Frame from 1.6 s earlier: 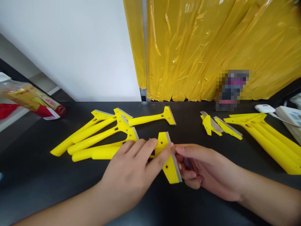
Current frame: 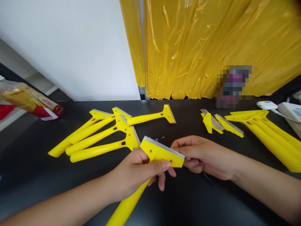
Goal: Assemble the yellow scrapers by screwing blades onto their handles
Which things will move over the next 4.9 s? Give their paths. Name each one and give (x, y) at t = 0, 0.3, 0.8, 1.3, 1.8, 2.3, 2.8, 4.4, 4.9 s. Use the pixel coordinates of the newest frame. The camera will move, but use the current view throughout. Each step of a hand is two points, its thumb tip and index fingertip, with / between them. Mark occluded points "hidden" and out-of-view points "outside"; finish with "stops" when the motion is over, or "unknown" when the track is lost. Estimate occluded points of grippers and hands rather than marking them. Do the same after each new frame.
yellow scraper with blade: (142, 185) (143, 188) (144, 181) (146, 177) (147, 174) (146, 175) (137, 161) (138, 163) (142, 171)
small screwdriver with red and purple handle: (203, 173) (203, 176) (205, 172) (207, 168) (205, 168) (205, 168) (201, 126) (197, 127) (198, 140)
small silver screw: hidden hidden hidden hidden hidden hidden hidden (167, 139) (162, 144)
left hand: (173, 163)/(177, 172) (173, 166)/(174, 177) (171, 160)/(165, 175) (172, 157)/(170, 164) (170, 154)/(172, 157) (170, 152)/(172, 160) (156, 134)/(156, 144) (150, 135)/(154, 146) (158, 144)/(162, 158)
right hand: (172, 152)/(175, 156) (173, 159)/(177, 160) (176, 155)/(177, 158) (175, 152)/(179, 155) (172, 149)/(176, 154) (171, 148)/(175, 156) (189, 128)/(181, 127) (198, 123)/(195, 125) (199, 140)/(196, 138)

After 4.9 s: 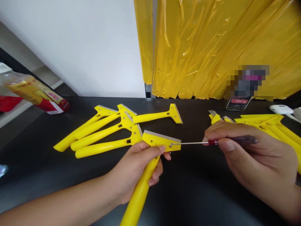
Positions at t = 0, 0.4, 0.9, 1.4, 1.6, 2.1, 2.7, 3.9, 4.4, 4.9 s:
yellow scraper with blade: (149, 172) (149, 172) (148, 173) (149, 173) (150, 176) (153, 182) stops
small screwdriver with red and purple handle: (213, 143) (212, 148) (208, 149) (213, 151) (215, 155) (215, 166) (208, 158) hidden (210, 167) (212, 169)
small silver screw: (171, 144) (170, 146) (171, 147) (172, 147) (173, 150) (177, 155) (176, 155) hidden (177, 157) (177, 156)
left hand: (166, 145)/(170, 159) (166, 144)/(169, 158) (166, 145)/(169, 159) (166, 146)/(170, 160) (168, 149)/(171, 163) (172, 153)/(173, 168) (171, 152)/(173, 166) (171, 153)/(172, 167) stops
right hand: (213, 143)/(211, 141) (211, 152)/(208, 147) (210, 153)/(206, 148) (213, 153)/(208, 151) (213, 157)/(206, 156) (225, 176)/(208, 166) (216, 172)/(209, 164) unknown

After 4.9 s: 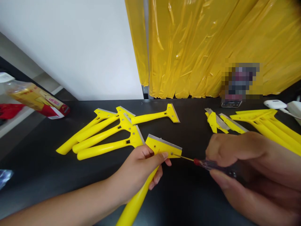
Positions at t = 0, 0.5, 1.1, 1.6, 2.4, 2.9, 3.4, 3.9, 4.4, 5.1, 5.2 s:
yellow scraper with blade: (150, 179) (149, 179) (146, 164) (140, 157) (143, 159) (145, 161) (159, 179) (165, 191) (161, 182) (158, 178) (158, 177)
small screwdriver with red and purple handle: (202, 163) (198, 163) (219, 128) (188, 155) (186, 148) (185, 146) (201, 140) (200, 150) (199, 164) (186, 144) (186, 144)
small silver screw: (172, 153) (171, 153) (164, 138) (159, 127) (163, 131) (166, 133) (192, 175) (197, 189) (192, 177) (187, 167) (186, 167)
left hand: (167, 152)/(169, 166) (167, 151)/(169, 165) (153, 137)/(165, 149) (147, 128)/(147, 132) (150, 129)/(155, 134) (149, 129)/(154, 131) (170, 153)/(178, 168) (183, 175)/(185, 186) (177, 163)/(183, 171) (172, 153)/(173, 157) (172, 153)/(173, 158)
right hand: (211, 179)/(218, 169) (210, 177)/(200, 166) (240, 112)/(232, 109) (180, 151)/(167, 146) (180, 145)/(167, 138) (178, 145)/(174, 144) (185, 139)/(184, 142) (175, 162)/(180, 163) (180, 152)/(178, 160) (173, 149)/(179, 157) (172, 149)/(179, 158)

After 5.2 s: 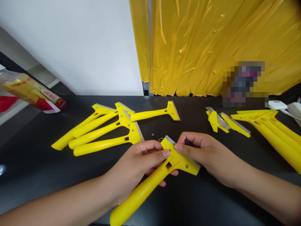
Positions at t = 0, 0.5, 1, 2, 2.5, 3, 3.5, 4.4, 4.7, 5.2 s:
yellow scraper with blade: (158, 175) (141, 147) (144, 148) (144, 143) (152, 162) (155, 167) stops
small screwdriver with red and purple handle: (187, 142) (197, 127) (184, 128) (186, 128) (209, 126) (201, 129) (200, 130) stops
small silver screw: (187, 166) (166, 126) (168, 128) (164, 124) (179, 147) (183, 155) stops
left hand: (172, 151)/(173, 156) (148, 122)/(147, 123) (152, 124)/(153, 125) (150, 125)/(148, 123) (164, 139)/(164, 142) (168, 144)/(167, 147) stops
right hand: (173, 147)/(179, 157) (201, 107)/(193, 120) (185, 121)/(185, 125) (187, 120)/(186, 125) (218, 115)/(214, 123) (208, 122)/(203, 126) (206, 122)/(203, 126) (205, 123)/(202, 128) (205, 120)/(201, 125) (204, 120)/(200, 126)

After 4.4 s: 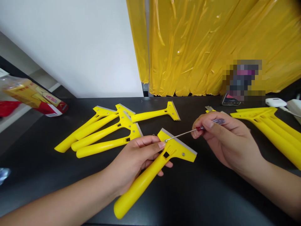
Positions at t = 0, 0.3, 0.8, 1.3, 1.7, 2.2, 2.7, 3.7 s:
yellow scraper with blade: (156, 166) (156, 165) (156, 165) (156, 165) (156, 165) (156, 166) (156, 165) (158, 173)
small screwdriver with red and purple handle: (198, 129) (199, 128) (198, 127) (198, 127) (196, 128) (203, 131) (204, 143) (199, 166)
small silver screw: (183, 154) (183, 153) (183, 154) (183, 153) (183, 153) (182, 153) (182, 154) (184, 163)
small silver screw: (166, 141) (166, 140) (166, 140) (166, 141) (166, 140) (165, 141) (166, 143) (172, 154)
left hand: (169, 143)/(169, 146) (168, 143)/(169, 147) (168, 143)/(169, 146) (168, 142)/(169, 147) (169, 143)/(169, 147) (168, 142)/(169, 147) (169, 144)/(168, 147) (175, 152)/(173, 160)
right hand: (204, 122)/(201, 127) (204, 119)/(201, 124) (203, 119)/(199, 125) (203, 119)/(199, 125) (201, 120)/(198, 127) (209, 125)/(206, 128) (204, 146)/(201, 144) (205, 180)/(197, 185)

